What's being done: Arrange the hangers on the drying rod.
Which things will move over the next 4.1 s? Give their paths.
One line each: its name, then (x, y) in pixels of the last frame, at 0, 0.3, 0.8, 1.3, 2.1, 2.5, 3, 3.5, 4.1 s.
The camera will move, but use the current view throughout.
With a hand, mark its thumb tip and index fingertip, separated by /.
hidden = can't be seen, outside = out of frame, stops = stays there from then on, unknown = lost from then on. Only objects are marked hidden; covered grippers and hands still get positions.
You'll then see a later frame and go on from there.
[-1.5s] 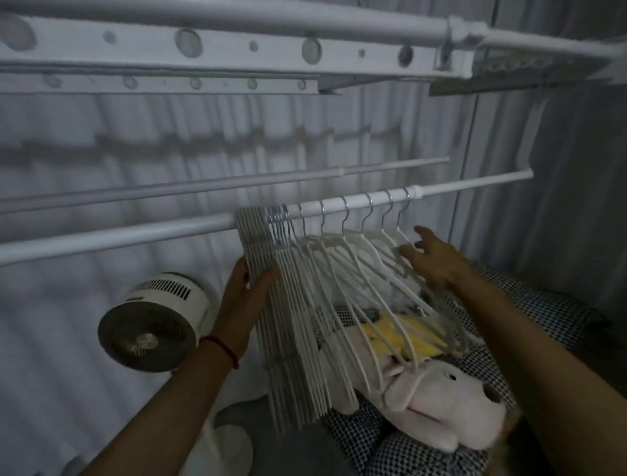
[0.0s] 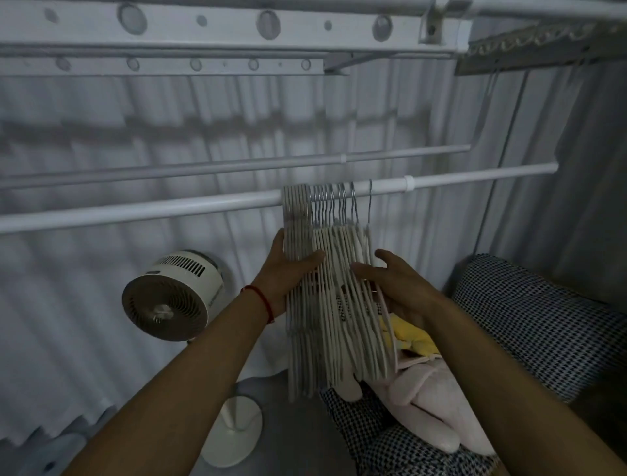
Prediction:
left hand: (323, 253)/(305, 230) (315, 262)/(313, 259) (313, 275)/(314, 268) (326, 289)/(320, 272) (327, 292)/(324, 278) (292, 268)/(299, 269) (294, 271)/(305, 274) (298, 267)/(306, 274) (288, 266)/(282, 269)
right hand: (352, 263)/(367, 255) (352, 267)/(344, 277) (348, 279)/(341, 282) (358, 285)/(348, 286) (348, 297)/(341, 290) (360, 279)/(348, 293) (367, 279)/(354, 293) (374, 280)/(361, 296) (382, 270)/(365, 301)

